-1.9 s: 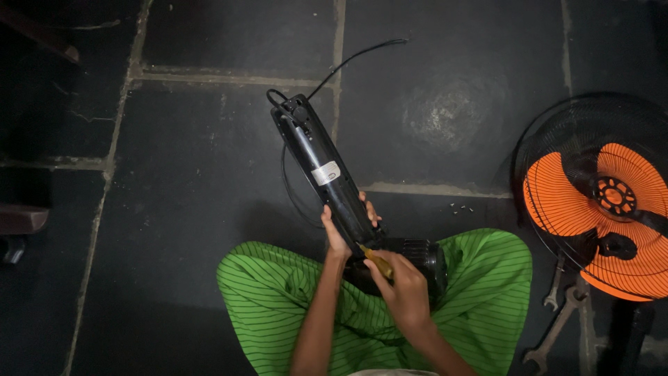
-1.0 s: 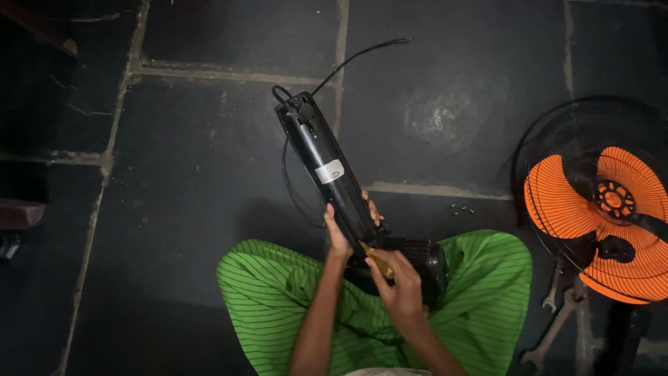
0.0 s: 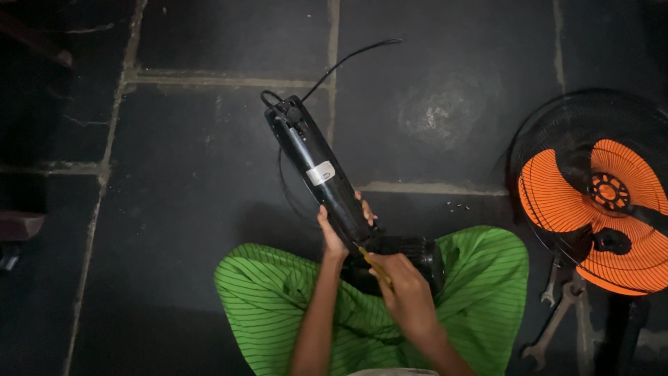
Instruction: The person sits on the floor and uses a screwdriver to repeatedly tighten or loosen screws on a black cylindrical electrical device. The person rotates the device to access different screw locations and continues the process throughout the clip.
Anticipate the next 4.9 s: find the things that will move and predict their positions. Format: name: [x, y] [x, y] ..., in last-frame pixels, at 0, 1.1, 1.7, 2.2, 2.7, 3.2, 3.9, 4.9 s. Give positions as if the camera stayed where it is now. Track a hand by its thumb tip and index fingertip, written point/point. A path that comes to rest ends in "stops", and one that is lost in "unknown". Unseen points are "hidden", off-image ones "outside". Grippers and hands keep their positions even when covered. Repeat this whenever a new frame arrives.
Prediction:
yellow-handled screwdriver: [374, 264] [363, 256] [361, 247] [362, 244] [420, 257] [380, 273] [369, 266] [368, 255]
right hand: [374, 274]/[374, 256] [347, 269]/[364, 244] [364, 263]/[362, 250] [364, 269]/[359, 251] [411, 258]/[411, 250] [374, 278]/[381, 267] [363, 273]/[369, 260] [382, 268]/[369, 263]

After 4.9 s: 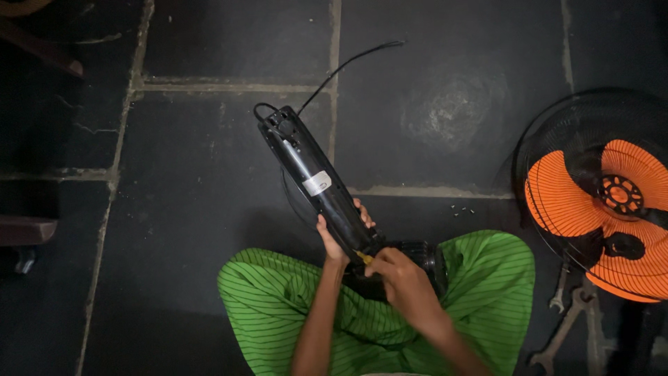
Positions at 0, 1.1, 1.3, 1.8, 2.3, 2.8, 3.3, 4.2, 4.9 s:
right hand: [383, 273]/[369, 268] [369, 275]/[376, 259] [367, 274]/[374, 259] [369, 271]/[379, 260] [365, 272]/[372, 260] [373, 277]/[372, 260] [377, 278]/[376, 258] [368, 274]/[373, 260] [370, 273]/[374, 259]

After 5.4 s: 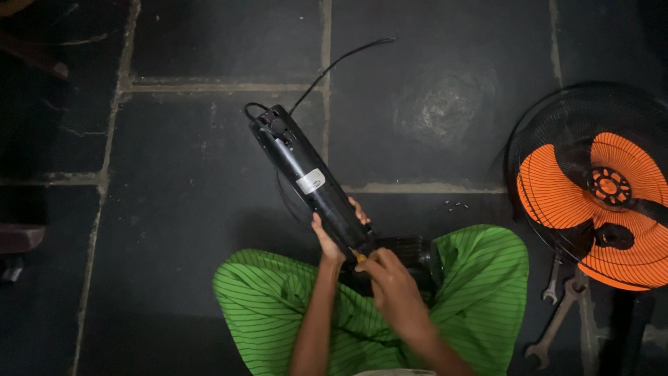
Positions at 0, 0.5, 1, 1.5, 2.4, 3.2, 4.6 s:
right hand: [371, 275]/[359, 263] [361, 267]/[371, 266] [367, 272]/[374, 259] [370, 272]/[369, 259] [378, 277]/[367, 261] [365, 276]/[363, 253] [358, 281]/[376, 260]

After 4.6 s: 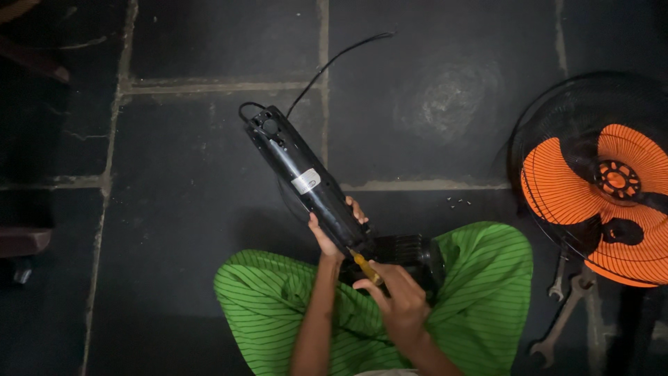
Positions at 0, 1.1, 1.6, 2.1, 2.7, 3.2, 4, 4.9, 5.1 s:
yellow-handled screwdriver: [364, 266] [362, 261] [364, 260] [359, 257] [353, 258] [373, 261] [370, 268] [366, 265] [365, 264]
right hand: [355, 283]/[373, 262] [356, 278]/[369, 260] [367, 272]/[370, 259] [383, 278]/[366, 254] [373, 278]/[357, 259] [384, 270]/[385, 258] [379, 282]/[384, 271] [370, 276]/[379, 270] [370, 277]/[379, 270]

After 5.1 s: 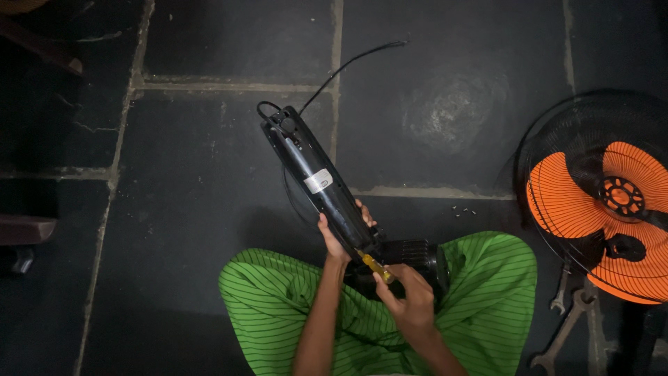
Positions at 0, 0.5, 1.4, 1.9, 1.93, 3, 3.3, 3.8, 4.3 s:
yellow-handled screwdriver: [373, 264] [374, 263] [374, 261] [375, 254] [376, 253] [362, 258] [358, 254] [362, 252] [366, 252]
right hand: [377, 278]/[387, 271] [380, 277]/[387, 270] [379, 275]/[389, 269] [379, 261]/[383, 251] [379, 262]/[382, 252] [374, 281]/[362, 265] [379, 277]/[364, 267] [365, 282]/[360, 252] [376, 261]/[376, 258]

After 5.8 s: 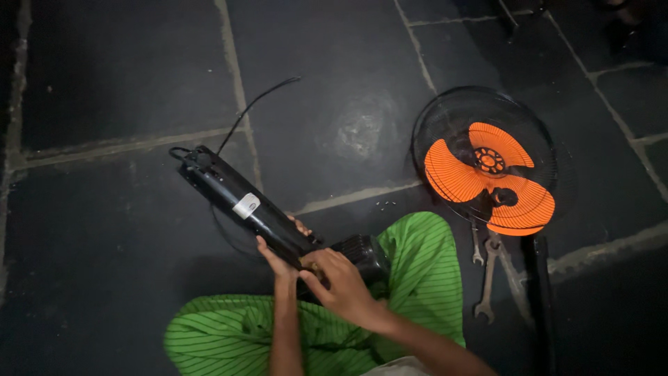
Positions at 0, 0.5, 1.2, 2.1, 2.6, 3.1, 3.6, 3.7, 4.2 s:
yellow-handled screwdriver: [313, 267] [311, 267] [307, 264] [327, 272] [319, 273] [316, 271] [317, 256] [315, 260] [313, 264]
right hand: [305, 275]/[308, 265] [308, 274]/[305, 265] [304, 276]/[303, 264] [335, 278]/[337, 270] [324, 281]/[325, 270] [323, 281]/[322, 268] [321, 264]/[317, 257] [323, 269]/[317, 260] [317, 269]/[316, 253]

